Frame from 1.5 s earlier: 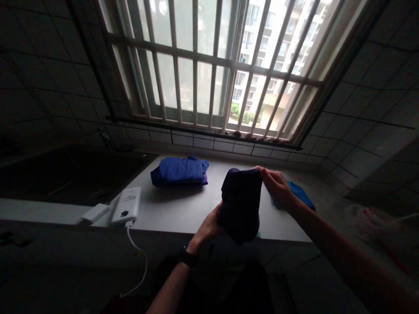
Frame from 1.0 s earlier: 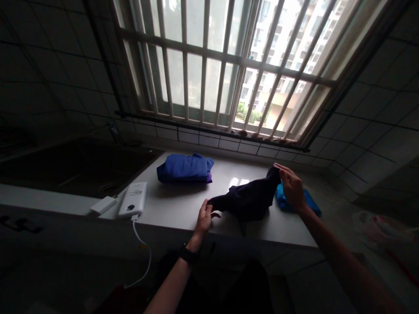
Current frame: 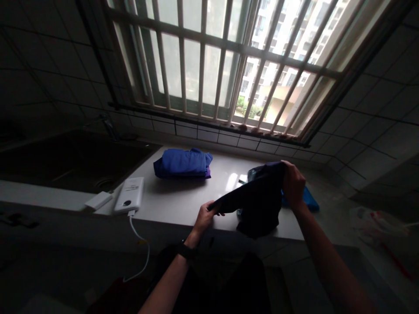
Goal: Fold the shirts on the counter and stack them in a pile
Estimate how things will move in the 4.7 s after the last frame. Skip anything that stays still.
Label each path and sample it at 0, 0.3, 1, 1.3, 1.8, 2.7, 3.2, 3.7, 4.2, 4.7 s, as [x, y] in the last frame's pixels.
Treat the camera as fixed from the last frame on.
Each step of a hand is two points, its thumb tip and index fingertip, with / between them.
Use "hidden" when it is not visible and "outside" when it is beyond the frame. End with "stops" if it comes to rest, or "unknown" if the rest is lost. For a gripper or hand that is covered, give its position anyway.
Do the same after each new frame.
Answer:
dark purple T-shirt with patterned shoulders: [257, 199] [244, 204] [244, 196] [242, 207] [243, 215] [235, 218] [233, 223] [244, 196] [214, 209] [223, 212]
left hand: [223, 204]/[222, 210] [205, 196]/[218, 205] [222, 205]/[210, 186] [226, 211]/[217, 188] [227, 212]/[225, 209] [222, 188]/[214, 181] [224, 184]/[216, 184] [243, 184]/[242, 182] [198, 201]/[197, 202] [181, 201]/[174, 204]
right hand: [282, 168]/[276, 163] [256, 196]/[258, 182] [255, 197]/[259, 183] [254, 215]/[247, 211] [267, 184]/[263, 179] [266, 193]/[260, 195] [275, 180]/[272, 183] [260, 163]/[257, 152] [250, 219]/[250, 217] [278, 190]/[278, 180]

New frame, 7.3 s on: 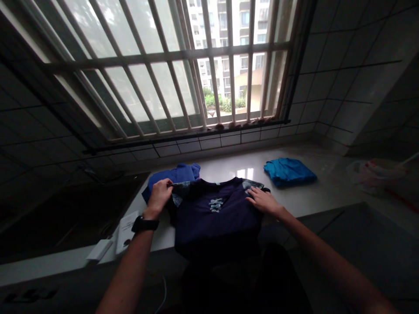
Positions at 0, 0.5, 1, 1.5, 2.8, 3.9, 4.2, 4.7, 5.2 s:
dark purple T-shirt with patterned shoulders: [217, 218] [227, 219] [231, 218] [232, 214] [233, 215] stops
left hand: [173, 186]/[174, 187] [186, 205]/[180, 210] [169, 197]/[166, 197] [221, 200]/[220, 191] stops
right hand: [247, 198]/[246, 192] [241, 192]/[241, 181] [243, 188]/[244, 179] [243, 189]/[241, 184] [270, 182]/[270, 185] [254, 195]/[248, 190] [250, 192]/[246, 184] [244, 198]/[247, 199] [241, 203]/[239, 191]

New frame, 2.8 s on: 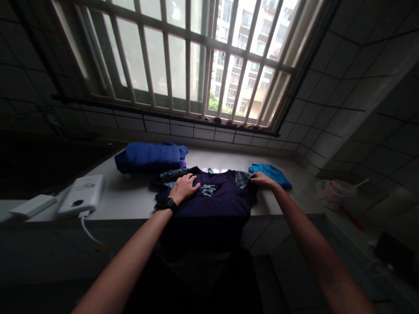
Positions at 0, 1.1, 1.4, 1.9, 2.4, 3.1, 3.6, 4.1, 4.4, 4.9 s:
left hand: [199, 183]/[196, 178] [199, 184]/[196, 177] [199, 184]/[197, 178] [199, 184]/[197, 177] [200, 186]/[199, 178] [153, 191]/[145, 188] [154, 179]/[148, 182] [161, 175]/[161, 183] [160, 181]/[152, 176] [186, 168]/[186, 172]
right hand: [251, 181]/[250, 184] [234, 190]/[229, 185] [231, 187]/[228, 179] [224, 190]/[226, 192] [219, 194]/[220, 184] stops

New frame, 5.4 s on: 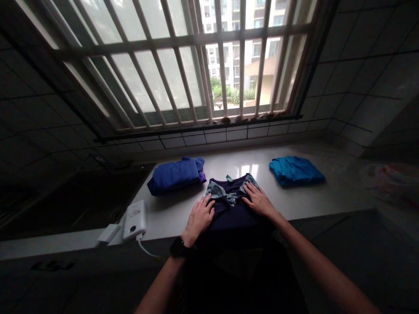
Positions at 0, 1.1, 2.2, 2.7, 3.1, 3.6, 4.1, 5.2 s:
dark purple T-shirt with patterned shoulders: [232, 215] [231, 203] [236, 205] [237, 204] [237, 205] [234, 199] [230, 199] [228, 202]
left hand: [213, 210]/[216, 202] [203, 185]/[202, 180] [206, 216]/[212, 203] [205, 217]/[212, 206] [206, 216]/[213, 205] [221, 224]/[217, 208] [219, 220]/[217, 207] [200, 214]/[207, 208]
right hand: [242, 198]/[243, 186] [260, 181]/[259, 178] [261, 203]/[262, 191] [262, 204]/[263, 191] [262, 203]/[263, 190] [256, 184]/[253, 175] [240, 203]/[242, 191] [265, 209]/[250, 195]

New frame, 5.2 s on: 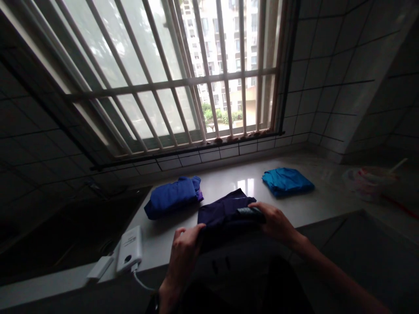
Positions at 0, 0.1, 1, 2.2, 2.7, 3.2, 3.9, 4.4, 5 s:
dark purple T-shirt with patterned shoulders: [227, 218] [226, 216] [229, 219] [235, 232] [202, 202] [177, 193] [176, 195] [172, 194] [171, 194]
left hand: [199, 234]/[206, 226] [198, 214]/[200, 204] [215, 239]/[215, 224] [211, 232]/[201, 223] [175, 192]/[166, 183] [153, 201]/[141, 194] [185, 185]/[183, 181] [199, 182]/[197, 181] [217, 226]/[217, 223]
right hand: [262, 221]/[246, 208] [256, 202]/[244, 188] [239, 230]/[235, 222] [253, 221]/[261, 210] [224, 201]/[229, 194] [218, 223]/[216, 223] [218, 222]/[215, 221] [217, 222]/[214, 220] [230, 197]/[229, 199]

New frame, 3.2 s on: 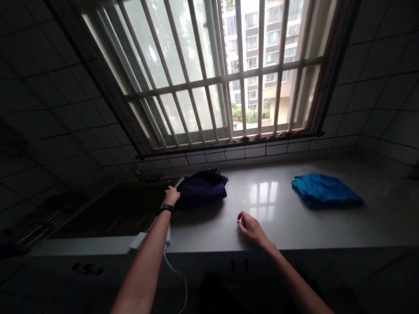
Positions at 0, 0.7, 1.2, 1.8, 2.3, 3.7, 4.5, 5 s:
teal blue shirt: [325, 190] [325, 190] [325, 190] [325, 190] [322, 187] [259, 216] [261, 208] [263, 213]
left hand: [182, 190]/[172, 183] [210, 179]/[208, 175] [224, 177]/[223, 177] [240, 224]/[239, 221] [243, 228]/[243, 227] [242, 228]/[241, 216] [236, 223]/[240, 219] [240, 228]/[242, 212]
right hand: [240, 222]/[238, 221] [240, 220]/[238, 219] [240, 220]/[236, 217] [255, 197]/[254, 200] [301, 185]/[306, 188] [262, 217]/[257, 200] [285, 201]/[278, 199] [284, 239]/[286, 244]

